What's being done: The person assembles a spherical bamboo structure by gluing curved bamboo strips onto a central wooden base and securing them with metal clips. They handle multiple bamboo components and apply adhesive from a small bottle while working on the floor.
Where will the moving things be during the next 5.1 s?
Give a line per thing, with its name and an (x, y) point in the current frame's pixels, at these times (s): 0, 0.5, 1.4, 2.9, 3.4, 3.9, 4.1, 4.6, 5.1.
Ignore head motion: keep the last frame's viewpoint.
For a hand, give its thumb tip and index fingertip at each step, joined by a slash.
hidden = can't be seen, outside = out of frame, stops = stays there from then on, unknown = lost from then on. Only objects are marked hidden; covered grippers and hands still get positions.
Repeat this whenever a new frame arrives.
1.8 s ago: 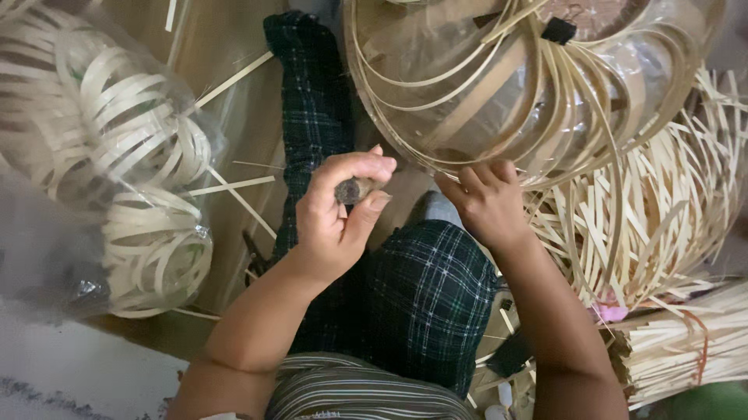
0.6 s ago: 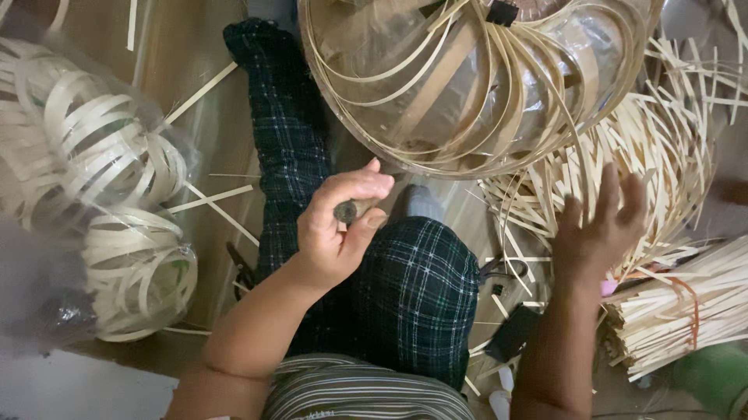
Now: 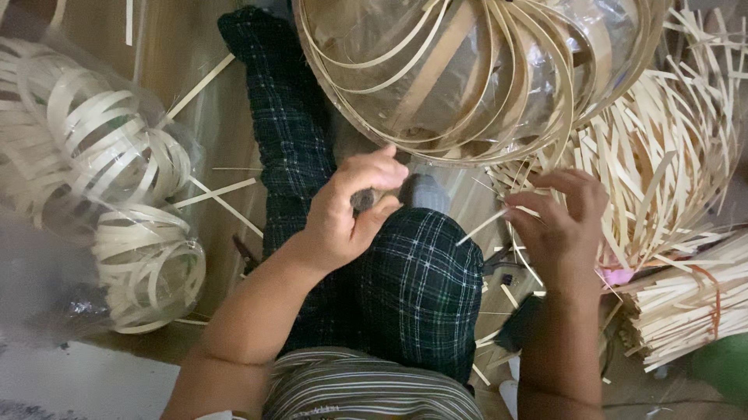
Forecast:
round bamboo frame on mold: (479, 41) (485, 49) (486, 43) outside stops
dark-handled knife: (365, 198) (374, 185) (421, 199) (535, 229) (512, 214) stops
black binder clip: (509, 0) (509, 0) (509, 0) (509, 0) (509, 0) (509, 0) (509, 0) (509, 0) (590, 9)
left hand: (401, 199)/(388, 175) (410, 193)/(401, 166) (437, 204)/(435, 176) (508, 123)/(532, 52) (513, 116)/(540, 52) (514, 111)/(539, 48) (513, 111)/(541, 45) (518, 106)/(534, 57) (522, 106)/(542, 41)
right hand: (507, 213)/(517, 206) (469, 176)/(464, 174) (457, 170)/(453, 159) (532, 201)/(552, 208) (559, 84)/(568, 65) (558, 62)/(560, 48) (556, 55)/(557, 43) (526, 26)/outside (587, 10)/outside

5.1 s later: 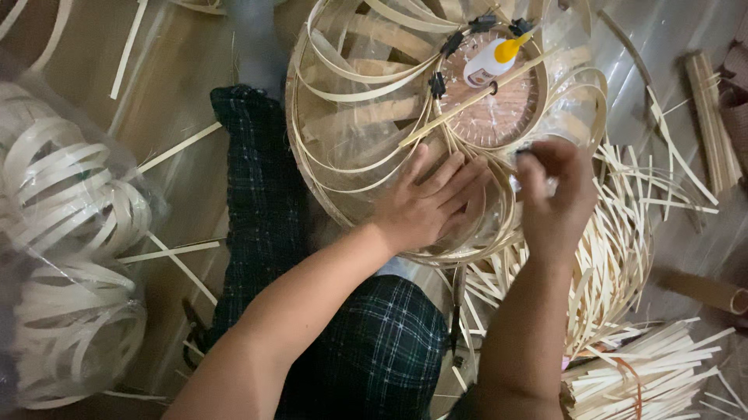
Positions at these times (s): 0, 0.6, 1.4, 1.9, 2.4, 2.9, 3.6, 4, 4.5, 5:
glue bottle with yellow cap: (492, 62) (492, 62) (492, 62) (492, 62) (541, 140) (525, 185) (502, 112) (496, 108) (512, 116) (532, 202)
black binder clip: (525, 155) hidden hidden hidden hidden (550, 216) hidden hidden hidden hidden
right hand: (522, 157)/(535, 148) (500, 180)/(503, 176) (499, 173)/(500, 175) (518, 97)/(546, 69) (535, 146)/(543, 125) (510, 195)/(537, 168) (477, 132)/(511, 112) (474, 129)/(508, 102) (487, 135)/(516, 110) (516, 210)/(542, 192)

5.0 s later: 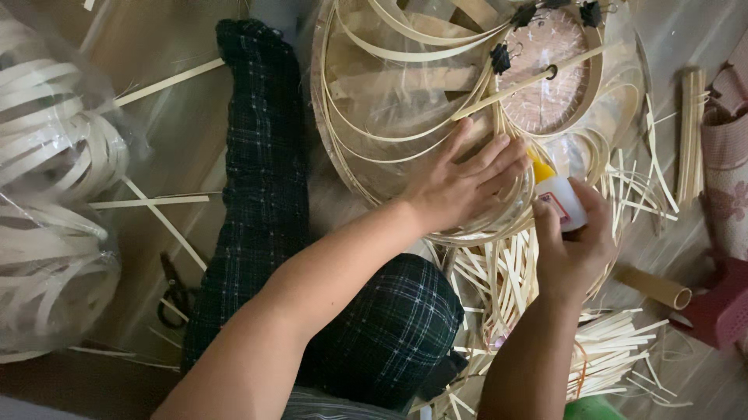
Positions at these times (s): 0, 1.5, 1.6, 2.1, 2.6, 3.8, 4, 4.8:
glue bottle with yellow cap: (557, 198) (550, 174) (549, 172) (557, 182) (617, 154) (564, 41) stops
black binder clip: hidden hidden hidden hidden hidden hidden (456, 287) (527, 122)
right hand: (542, 204)/(572, 190) (538, 180)/(561, 167) (534, 176)/(560, 166) (546, 185)/(567, 178) (608, 173)/(606, 158) (476, 269)/(471, 261) (455, 299)/(464, 269) (526, 138)/(550, 113)

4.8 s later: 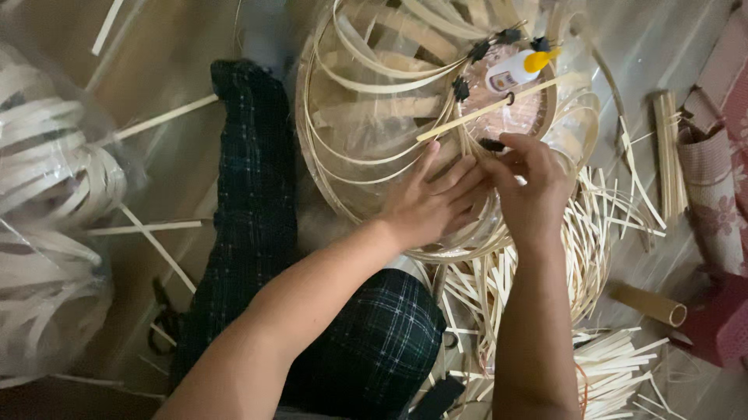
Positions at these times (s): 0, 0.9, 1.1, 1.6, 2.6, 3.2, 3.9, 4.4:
round bamboo frame on mold: (446, 114) (446, 114) (446, 114) (446, 114) (446, 114) (446, 114) (457, 139) (444, 132)
black binder clip: (492, 145) (476, 141) (478, 141) (473, 138) (479, 126) stops
left hand: (471, 211)/(487, 181) (475, 211)/(494, 174) (478, 206)/(496, 172) (476, 211)/(496, 174) (470, 217)/(491, 176) (459, 225)/(476, 184) (351, 228)/(340, 193) (299, 149)/(276, 121)
right hand: (489, 159)/(507, 136) (495, 135)/(496, 127) (498, 135)/(500, 126) (495, 134)/(496, 125) (517, 158)/(526, 137) (487, 290)/(490, 278) (489, 242)/(473, 231) (423, 269)/(410, 258)

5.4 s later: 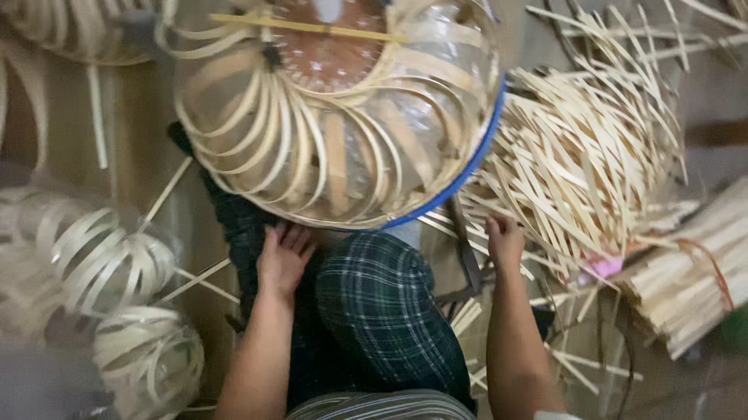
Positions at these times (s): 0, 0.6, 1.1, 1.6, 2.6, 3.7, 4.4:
round bamboo frame on mold: (339, 82) (326, 85) (340, 73) (354, 79) (334, 87) (348, 78) (348, 78)
long thin bamboo strip: hidden hidden (499, 186) (438, 202) hidden (415, 176) (360, 165)
left hand: (267, 226)/(287, 216) (259, 228)/(288, 217) (243, 221)/(264, 203) (317, 245)/(308, 224) (344, 259)/(350, 237) (348, 174)/(344, 141) (343, 168)/(336, 135)
right hand: (490, 219)/(493, 220) (516, 203)/(519, 207) (502, 198)/(500, 194) (430, 207)/(430, 202) (520, 226)/(520, 216) (408, 175)/(408, 158) (365, 150)/(362, 134)

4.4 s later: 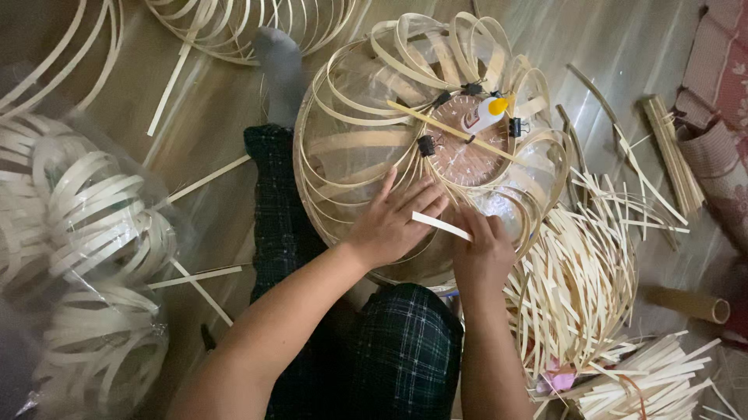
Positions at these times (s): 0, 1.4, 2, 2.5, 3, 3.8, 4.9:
glue bottle with yellow cap: (485, 114) (485, 114) (485, 114) (485, 114) (485, 114) (485, 114) (492, 214)
long thin bamboo strip: (450, 229) (447, 226) (468, 252) (462, 226) (461, 228) (466, 246) (476, 257)
left hand: (432, 224)/(443, 198) (431, 222)/(446, 196) (439, 237)/(451, 193) (439, 234)/(452, 192) (440, 232)/(451, 190) (447, 238)/(454, 189) (451, 235)/(455, 185)
right hand: (459, 219)/(464, 206) (451, 220)/(458, 202) (487, 234)/(488, 225) (475, 223)/(473, 208) (473, 218)/(473, 208) (483, 193)/(495, 178) (483, 222)/(502, 204)

